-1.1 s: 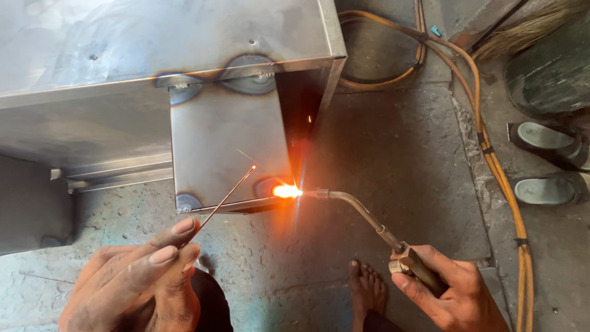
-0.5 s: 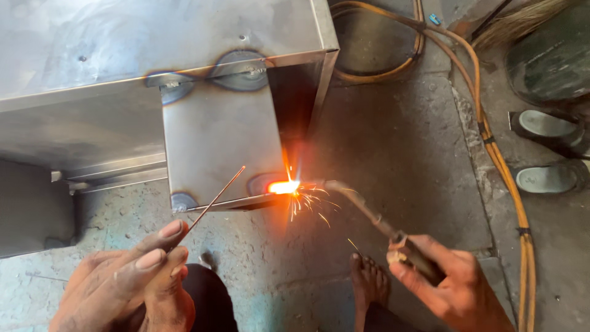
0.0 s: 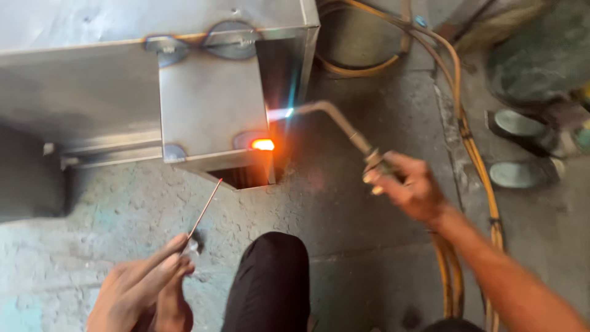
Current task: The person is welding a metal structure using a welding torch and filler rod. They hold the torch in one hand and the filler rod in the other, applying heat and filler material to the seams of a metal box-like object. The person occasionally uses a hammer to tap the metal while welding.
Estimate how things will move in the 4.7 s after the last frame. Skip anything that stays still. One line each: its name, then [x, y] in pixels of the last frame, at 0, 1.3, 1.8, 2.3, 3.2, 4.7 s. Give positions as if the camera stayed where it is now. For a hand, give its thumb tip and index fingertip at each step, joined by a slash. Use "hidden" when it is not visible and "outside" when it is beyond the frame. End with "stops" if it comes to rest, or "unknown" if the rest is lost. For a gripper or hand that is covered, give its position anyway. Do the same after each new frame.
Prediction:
gas welding torch: [360, 143] [346, 191] [348, 189] [350, 191] [348, 192] [344, 194]
thin metal filler rod: [206, 207] [275, 184] [274, 186] stops
left hand: [178, 270]/[178, 260] [273, 232]/[274, 218] [277, 240]/[273, 222] [277, 241]/[272, 222] [278, 237]/[272, 215] [271, 241]/[272, 222]
right hand: [373, 173]/[370, 169] [353, 211]/[356, 200] stops

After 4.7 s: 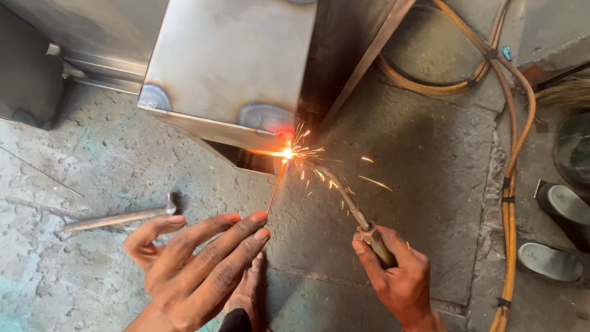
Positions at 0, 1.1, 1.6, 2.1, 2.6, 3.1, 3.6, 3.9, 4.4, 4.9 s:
gas welding torch: [358, 215] [357, 215] [356, 215] [355, 216] [355, 217] [356, 216] [355, 216] [355, 215] [361, 206] [448, 159]
thin metal filler rod: [276, 187] [276, 189] [277, 188] [276, 189] [276, 189] [276, 188] [276, 185] [273, 191] [244, 215] [247, 220]
small hammer with wooden handle: [127, 218] [127, 218] [127, 218] [127, 218] [127, 218] [127, 218] [127, 218] [127, 218] [127, 218] [80, 256]
left hand: [251, 246]/[258, 225] [266, 234]/[268, 228] [266, 233]/[271, 226] [266, 231]/[268, 226] [265, 226]/[269, 223] [266, 228]/[268, 222] [268, 225]/[267, 218] [265, 229]/[255, 227] [220, 217]/[223, 218] [144, 221]/[138, 218]
right hand: [359, 242]/[366, 228] [357, 244]/[365, 229] [356, 243]/[364, 229] [355, 244]/[364, 229] [355, 244]/[363, 229] [355, 243]/[363, 229] [355, 242]/[363, 228] [355, 241]/[361, 228] [364, 236]/[368, 226] [425, 191]/[426, 187]

